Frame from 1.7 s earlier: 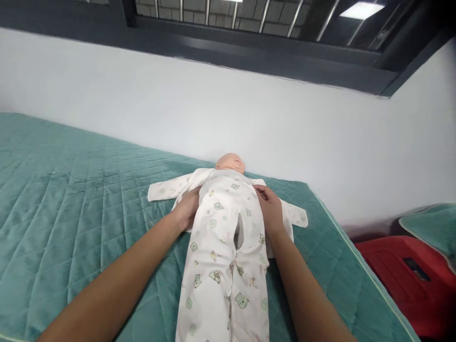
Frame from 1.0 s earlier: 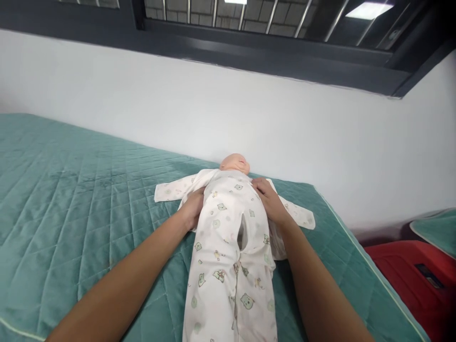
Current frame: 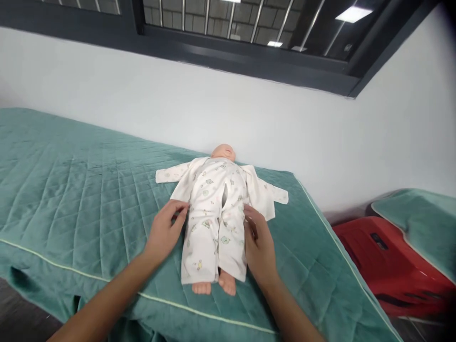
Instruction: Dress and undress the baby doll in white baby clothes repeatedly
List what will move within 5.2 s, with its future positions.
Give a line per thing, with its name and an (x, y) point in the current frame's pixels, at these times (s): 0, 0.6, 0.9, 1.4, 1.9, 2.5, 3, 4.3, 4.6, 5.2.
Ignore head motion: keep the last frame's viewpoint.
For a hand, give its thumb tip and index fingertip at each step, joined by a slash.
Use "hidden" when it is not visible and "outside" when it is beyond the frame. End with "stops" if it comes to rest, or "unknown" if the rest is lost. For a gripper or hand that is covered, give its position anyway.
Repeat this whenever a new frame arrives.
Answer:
white printed baby pants: (216, 220) (219, 221) (219, 223) (222, 222) (223, 219) (219, 233) (219, 230) (221, 226) stops
left hand: (187, 210)/(192, 208) (190, 286)/(196, 278) (174, 298)/(178, 299) (212, 287)/(225, 278) (221, 263)/(228, 265) (212, 306)/(225, 297) (202, 299)/(209, 298) (207, 207)/(210, 205) (195, 216)/(205, 222) (184, 189)/(178, 181)
right hand: (248, 224)/(244, 211) (213, 287)/(209, 281) (217, 291)/(207, 294) (244, 290)/(235, 281) (250, 283)/(240, 283) (246, 316)/(242, 321) (241, 309)/(224, 292) (244, 229)/(234, 224) (246, 233)/(236, 225) (272, 212)/(270, 210)

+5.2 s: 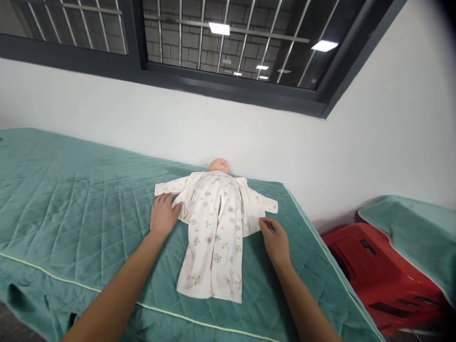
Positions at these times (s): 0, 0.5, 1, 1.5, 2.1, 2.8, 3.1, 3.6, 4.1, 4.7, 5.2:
white buttoned baby shirt: (249, 201) (248, 202) (235, 193) (227, 196) (226, 195) (221, 195) (221, 194) (219, 188) (223, 199) stops
left hand: (180, 202)/(174, 194) (177, 198)/(177, 196) (172, 194)/(172, 197) (172, 192)/(175, 193) (173, 198)/(171, 190) (175, 198)/(172, 190) (178, 201)/(176, 201) (225, 200)/(225, 204) (215, 174)/(222, 172) (217, 170)/(218, 173) (219, 166)/(220, 170)
right hand: (260, 221)/(259, 219) (260, 213)/(261, 214) (241, 206)/(242, 204) (233, 187)/(235, 189) (223, 168)/(223, 175) (221, 179)/(221, 173) (223, 180)/(222, 174) (228, 178)/(226, 174) (228, 177)/(226, 173) (226, 177)/(223, 174) (225, 171)/(222, 170)

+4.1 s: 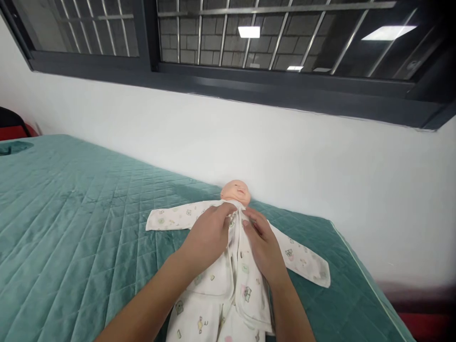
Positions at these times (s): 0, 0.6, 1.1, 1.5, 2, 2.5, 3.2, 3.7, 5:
left hand: (224, 216)/(236, 213) (229, 204)/(231, 206) (232, 199)/(233, 204) (234, 203)/(236, 207) (235, 206)/(236, 206) (231, 209)/(232, 213) stops
right hand: (245, 221)/(243, 211) (242, 218)/(238, 209) (242, 209)/(237, 204) (240, 209)/(236, 203) (238, 212)/(235, 207) (240, 213)/(238, 209) stops

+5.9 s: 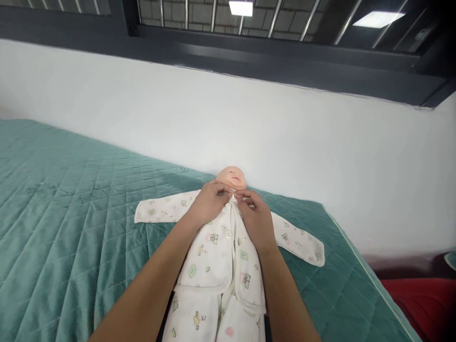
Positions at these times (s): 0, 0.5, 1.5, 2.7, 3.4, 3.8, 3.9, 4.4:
left hand: (230, 192)/(234, 196) (231, 189)/(235, 193) (220, 188)/(225, 185) (233, 213)/(230, 212) (231, 217)/(230, 210) (227, 216)/(227, 212) (226, 218)/(225, 216) (231, 245)/(225, 243)
right hand: (240, 198)/(236, 194) (242, 198)/(236, 193) (231, 214)/(236, 214) (233, 217)/(231, 213) (226, 223)/(231, 211) (229, 228)/(236, 215) (230, 233)/(239, 227) (242, 241)/(246, 255)

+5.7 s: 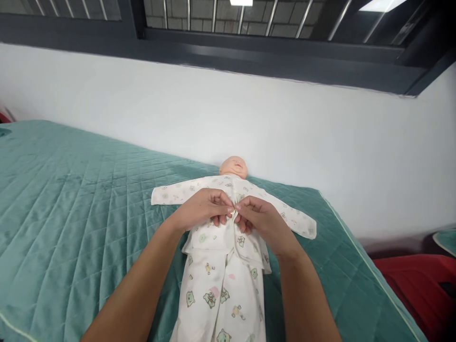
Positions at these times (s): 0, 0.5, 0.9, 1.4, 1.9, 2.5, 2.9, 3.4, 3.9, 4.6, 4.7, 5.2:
left hand: (235, 210)/(232, 210) (235, 212)/(234, 212) (226, 219)/(233, 213) (224, 218)/(234, 213) (224, 218)/(231, 206) (227, 219)/(235, 210) (231, 216)/(238, 212) (233, 195)/(237, 187) (239, 206)/(239, 188) (244, 206)/(238, 178) stops
right hand: (235, 203)/(240, 215) (235, 200)/(242, 210) (234, 200)/(241, 209) (234, 199)/(240, 209) (235, 198)/(238, 209) (242, 193)/(246, 203) (248, 192)/(246, 193) (238, 198)/(240, 184) (238, 199)/(237, 184) (237, 195)/(238, 182) (237, 192)/(237, 181) (237, 191)/(234, 182)

